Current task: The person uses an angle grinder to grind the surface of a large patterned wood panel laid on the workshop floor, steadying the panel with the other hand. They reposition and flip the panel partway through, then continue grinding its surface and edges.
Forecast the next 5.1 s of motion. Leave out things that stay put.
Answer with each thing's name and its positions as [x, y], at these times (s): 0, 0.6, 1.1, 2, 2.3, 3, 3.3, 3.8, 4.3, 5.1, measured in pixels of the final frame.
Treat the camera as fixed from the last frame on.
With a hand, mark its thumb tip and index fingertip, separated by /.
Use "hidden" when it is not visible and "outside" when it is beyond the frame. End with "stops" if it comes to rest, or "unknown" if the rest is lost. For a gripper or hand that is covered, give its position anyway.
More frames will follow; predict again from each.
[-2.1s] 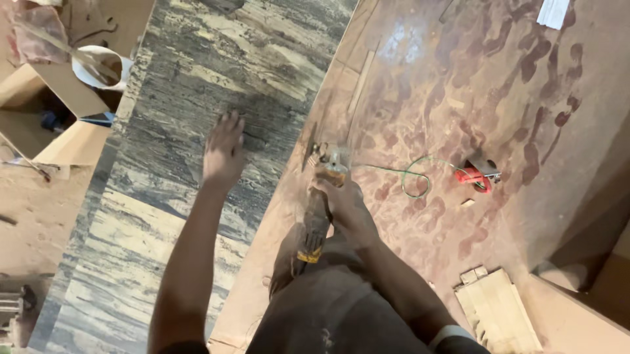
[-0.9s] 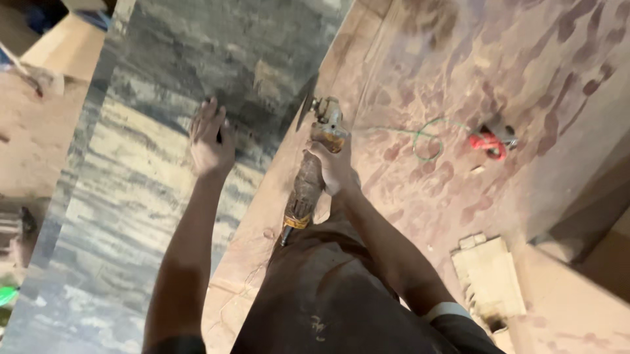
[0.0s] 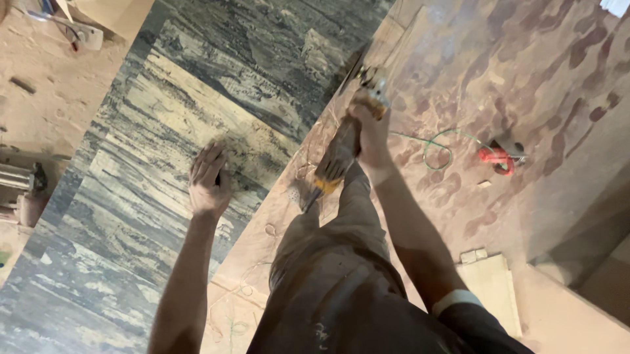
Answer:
angle grinder: [352, 128] [302, 214] [333, 149] [269, 256] [303, 202] [258, 267] [250, 289] [269, 235] [229, 308] [246, 263]
left hand: [222, 164]/[225, 154] [218, 168]/[222, 153] [197, 193]/[197, 181] [187, 216]/[191, 200] [168, 239]/[173, 228] [171, 238]/[173, 228] [169, 246]/[170, 231] [148, 276]/[148, 264] [149, 268]/[150, 256] [119, 313]/[117, 302]
right hand: [353, 104]/[353, 95] [297, 198]/[299, 189] [338, 128]/[340, 123] [264, 240]/[268, 229] [302, 181]/[307, 172] [253, 256]/[269, 239] [244, 278]/[260, 264] [266, 219]/[270, 211] [221, 299]/[240, 280] [248, 251]/[258, 243]

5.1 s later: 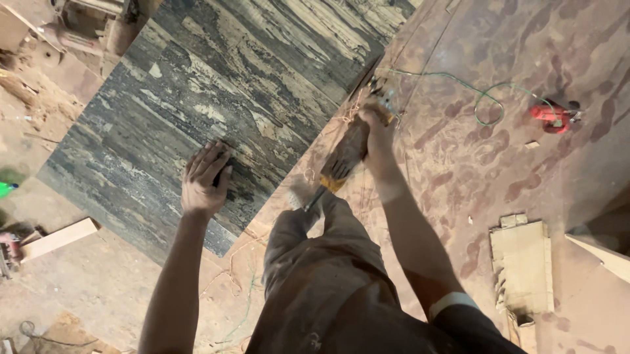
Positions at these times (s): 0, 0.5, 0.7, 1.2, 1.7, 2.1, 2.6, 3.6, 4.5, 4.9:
angle grinder: [358, 130] [304, 215] [291, 238] [329, 179] [295, 226] [295, 226] [284, 233] [230, 305] [270, 248] [238, 299]
left hand: [226, 166]/[227, 151] [233, 162]/[231, 150] [233, 162]/[233, 148] [220, 179]/[221, 166] [221, 183]/[218, 170] [220, 181]/[220, 170] [226, 179]/[228, 165] [224, 179]/[226, 165] stops
right hand: [366, 112]/[375, 107] [302, 200]/[319, 185] [289, 224]/[305, 209] [331, 164]/[333, 157] [292, 212]/[309, 198] [293, 214]/[301, 199] [285, 224]/[296, 209] [226, 296]/[232, 285] [267, 239]/[288, 224] [234, 292]/[244, 279]

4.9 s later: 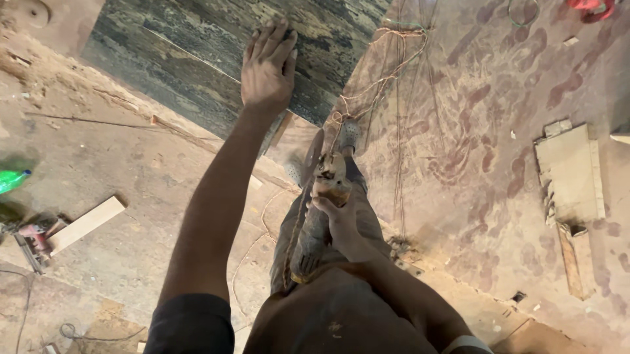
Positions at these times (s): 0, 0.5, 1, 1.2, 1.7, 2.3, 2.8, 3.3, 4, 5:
angle grinder: [323, 206] [328, 199] [329, 181] [344, 151] [396, 64] [406, 134] [404, 44] [372, 92] [411, 33] [338, 168]
left hand: [291, 51]/[293, 34] [290, 49]/[293, 33] [290, 57]/[291, 41] [286, 58]/[289, 44] [281, 65]/[282, 51] [359, 178]/[354, 162] [398, 100]/[373, 61] [373, 144]/[345, 111] [408, 87]/[385, 47] [348, 212]/[318, 182]
right hand: [318, 199]/[324, 186] [323, 186]/[331, 175] [324, 170]/[332, 157] [345, 134]/[360, 121] [400, 41]/[402, 33] [415, 117]/[415, 112] [404, 24]/[411, 13] [365, 81]/[389, 61] [407, 17]/[419, 8] [328, 161]/[344, 140]

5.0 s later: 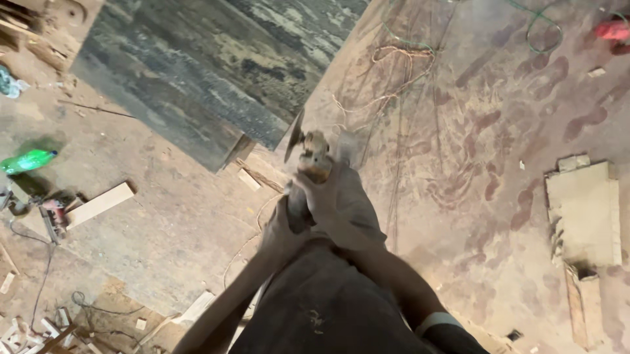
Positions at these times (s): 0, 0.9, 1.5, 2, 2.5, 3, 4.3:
angle grinder: [307, 182] [378, 69] [356, 116] [360, 100] [293, 206] [316, 176] [395, 208]
left hand: [311, 226]/[287, 193] [366, 123]/[350, 80] [352, 168]/[326, 129] [352, 154]/[329, 110] [291, 258]/[270, 217] [313, 224]/[289, 185] [283, 207]/[291, 198]
right hand: [297, 174]/[317, 156] [371, 51]/[392, 39] [348, 107]/[369, 94] [353, 90]/[375, 76] [279, 203]/[305, 182] [312, 162]/[325, 151] [415, 191]/[412, 189]

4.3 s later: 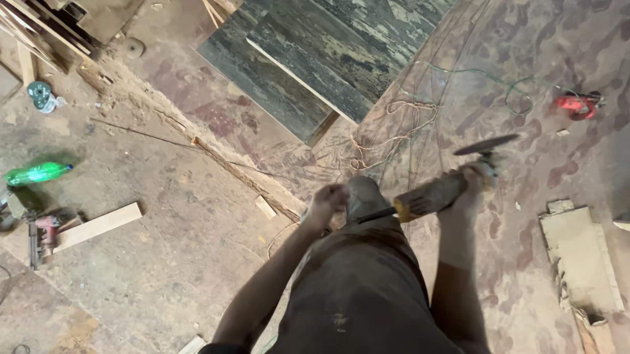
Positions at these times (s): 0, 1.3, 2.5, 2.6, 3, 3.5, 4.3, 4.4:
angle grinder: [450, 187] [472, 205] [255, 246] [256, 227] [262, 189] [248, 169] [254, 175] [239, 166]
large gray patterned wood panel: [349, 49] [373, 12] [270, 64] stops
left hand: [348, 185]/[349, 185] [263, 130]/[272, 136] [218, 227]/[250, 208] [207, 221]/[242, 201] [217, 183]/[253, 166] [204, 164]/[236, 150] [205, 166]/[243, 151] [194, 158]/[231, 143]
right hand: [469, 169]/[465, 168] [496, 194]/[491, 189] [276, 251]/[281, 251] [266, 225]/[277, 230] [272, 186]/[281, 201] [257, 166]/[268, 182] [264, 171]/[274, 187] [249, 162]/[263, 182]

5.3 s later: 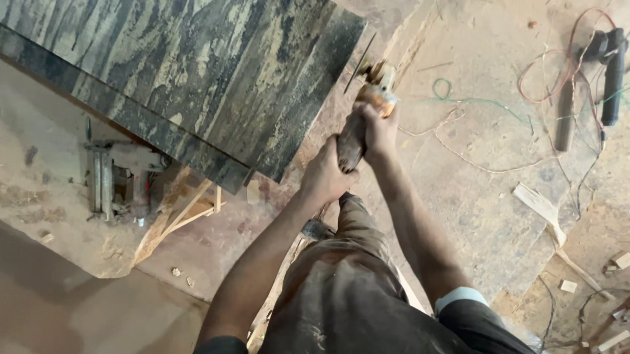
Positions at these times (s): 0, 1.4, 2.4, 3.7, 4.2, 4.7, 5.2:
angle grinder: [364, 116] [334, 181] [317, 231] [335, 163] [359, 115] [303, 237] [298, 242]
left hand: [356, 171]/[336, 135] [331, 231]/[305, 191] [315, 286]/[288, 245] [328, 213]/[304, 175] [352, 172]/[329, 130] [307, 292]/[278, 250] [285, 309]/[267, 273]
right hand: [359, 105]/[365, 97] [330, 172]/[335, 162] [313, 223]/[329, 209] [331, 152]/[347, 139] [354, 102]/[364, 90] [294, 231]/[312, 207] [294, 221]/[300, 205]

